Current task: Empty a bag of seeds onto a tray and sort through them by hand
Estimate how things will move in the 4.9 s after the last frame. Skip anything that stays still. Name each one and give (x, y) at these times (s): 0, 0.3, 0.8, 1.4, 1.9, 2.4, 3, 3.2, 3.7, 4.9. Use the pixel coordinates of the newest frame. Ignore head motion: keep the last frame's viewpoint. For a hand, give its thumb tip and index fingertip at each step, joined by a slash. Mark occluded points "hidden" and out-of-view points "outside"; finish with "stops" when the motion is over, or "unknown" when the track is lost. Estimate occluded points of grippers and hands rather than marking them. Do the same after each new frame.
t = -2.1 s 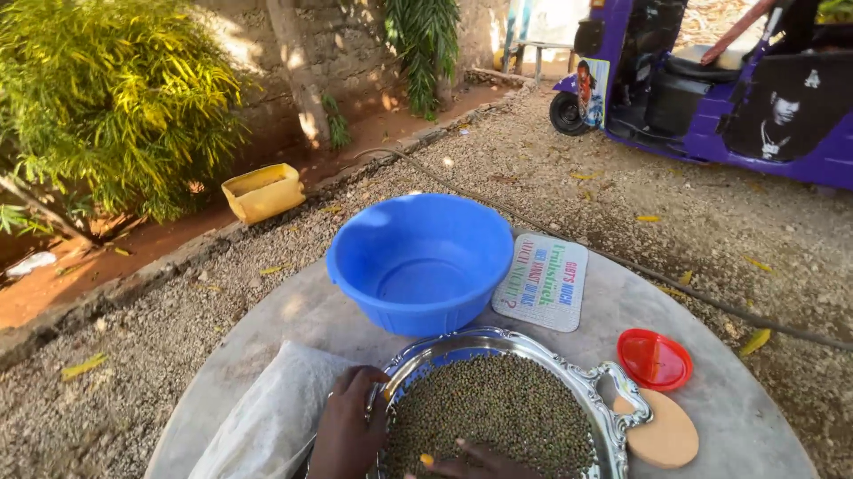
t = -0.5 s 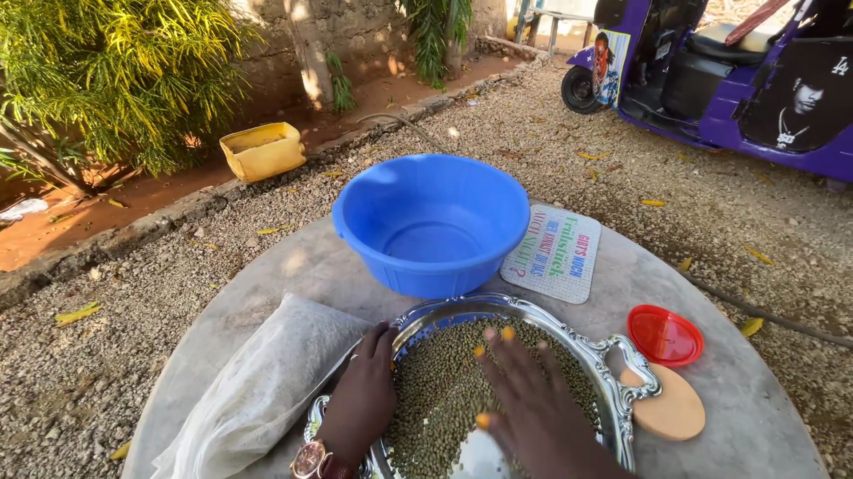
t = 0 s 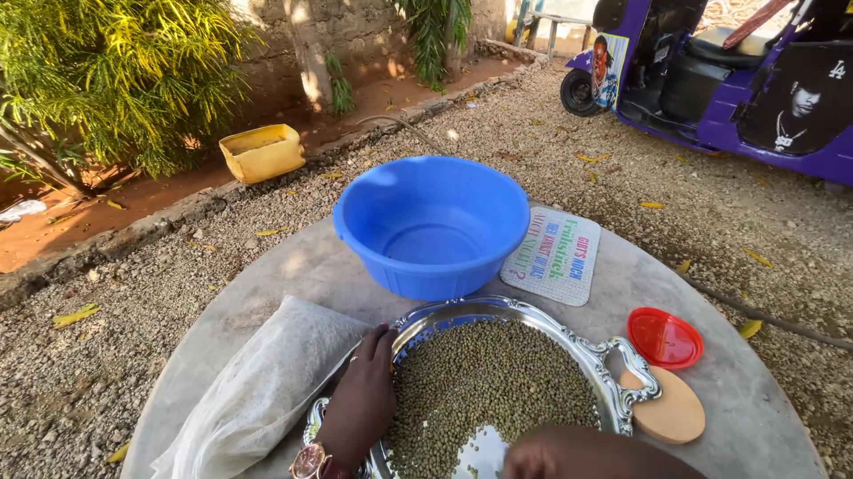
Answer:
right hand: (513, 471)/outside (502, 444)/(476, 431) (519, 391)/(499, 382) (513, 397)/(503, 397) (510, 425)/(500, 424) (486, 443)/(481, 440) (505, 452)/(485, 463) (500, 449)/(478, 453) (489, 452)/(483, 471) (468, 454)/(470, 454)

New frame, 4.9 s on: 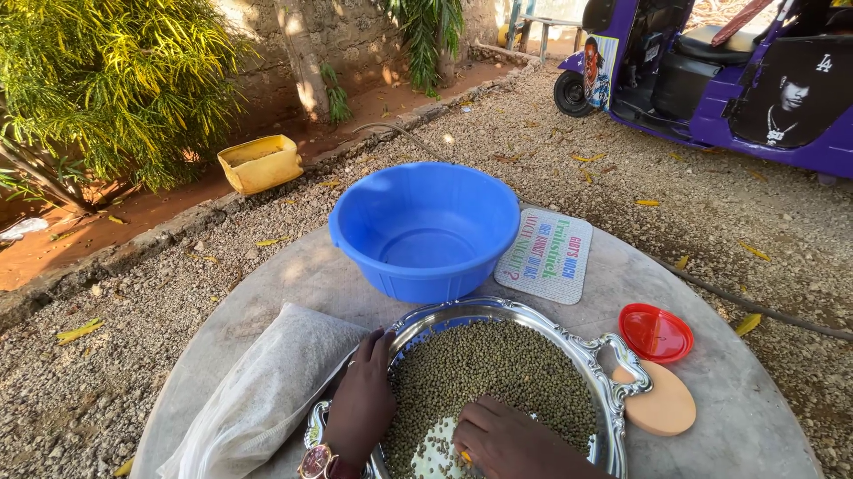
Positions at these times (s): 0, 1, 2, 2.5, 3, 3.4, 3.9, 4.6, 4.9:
right hand: (467, 452)/(469, 452) (478, 444)/(484, 441) (659, 315)/(656, 318) (588, 427)/(576, 428) (569, 433)/(558, 434) (568, 455)/(562, 461) (574, 463)/(575, 473) (643, 331)/(629, 328) (589, 438)/(581, 448)

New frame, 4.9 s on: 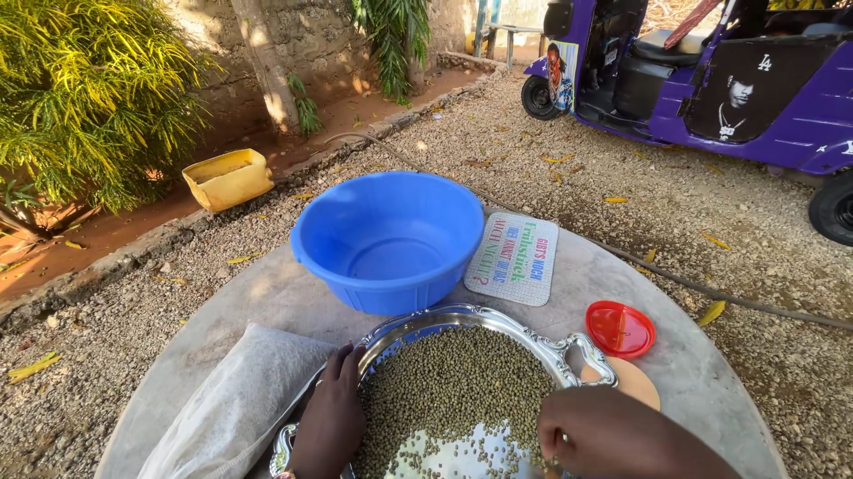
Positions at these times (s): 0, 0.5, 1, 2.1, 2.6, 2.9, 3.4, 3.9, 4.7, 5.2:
right hand: (560, 439)/(552, 449) (559, 441)/(549, 448) (553, 436)/(551, 447) (558, 392)/(550, 397) (547, 440)/(542, 450) (556, 439)/(556, 447) (556, 438)/(558, 449) (560, 428)/(548, 437) (556, 430)/(552, 445) (555, 435)/(546, 445)

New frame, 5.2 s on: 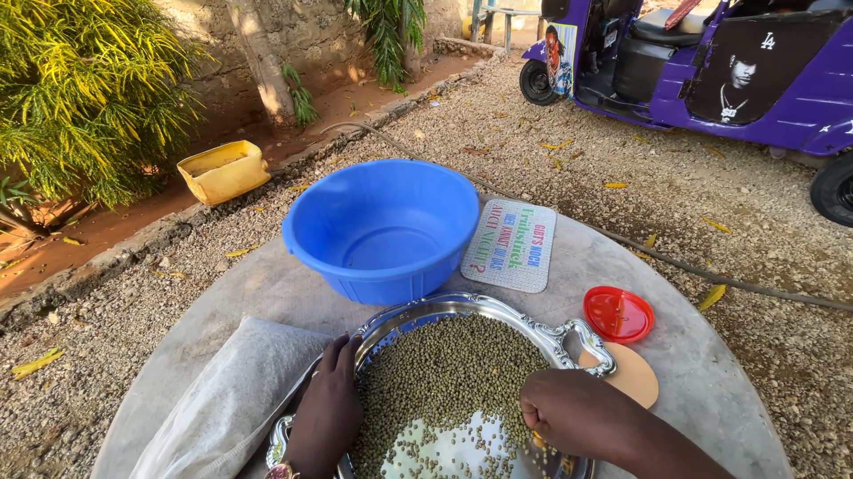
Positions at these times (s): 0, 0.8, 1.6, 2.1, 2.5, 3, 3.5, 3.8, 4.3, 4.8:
right hand: (554, 423)/(545, 433) (562, 420)/(545, 429) (554, 423)/(544, 432) (556, 407)/(548, 416) (620, 313)/(608, 316) (543, 392)/(533, 395) (558, 402)/(544, 429) (544, 462)/(536, 463) (548, 423)/(548, 433) (556, 430)/(544, 432)

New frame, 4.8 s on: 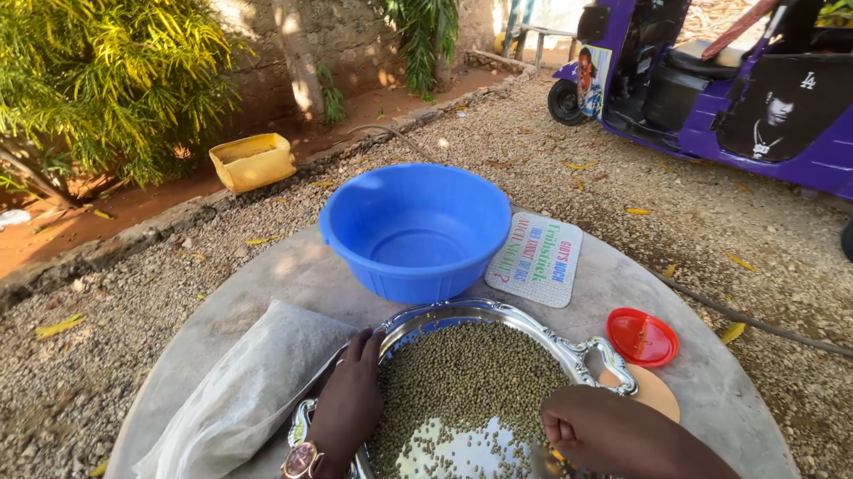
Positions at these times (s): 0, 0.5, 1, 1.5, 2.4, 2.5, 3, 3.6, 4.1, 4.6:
right hand: (573, 444)/(560, 445) (583, 415)/(575, 436) (586, 379)/(608, 404) (592, 376)/(614, 391) (653, 319)/(641, 316) (639, 321)/(627, 320) (584, 423)/(569, 428) (566, 410)/(560, 418) (565, 434)/(552, 449) (540, 442)/(517, 442)

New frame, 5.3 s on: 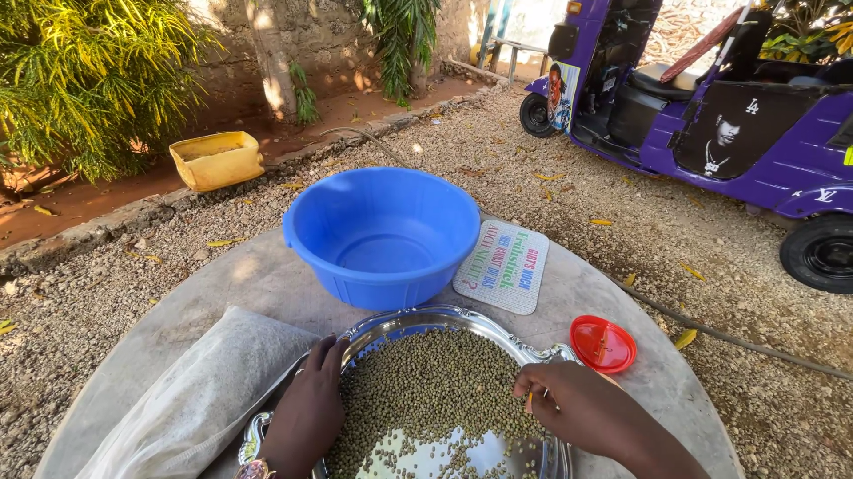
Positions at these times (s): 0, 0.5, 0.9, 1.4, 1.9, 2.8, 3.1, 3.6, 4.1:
right hand: (539, 402)/(520, 397) (530, 410)/(509, 408) (547, 394)/(539, 393) (537, 398)/(540, 406) (548, 406)/(544, 413) (534, 398)/(532, 403) (537, 376)/(537, 384) (600, 327)/(599, 331) (537, 415)/(520, 423)

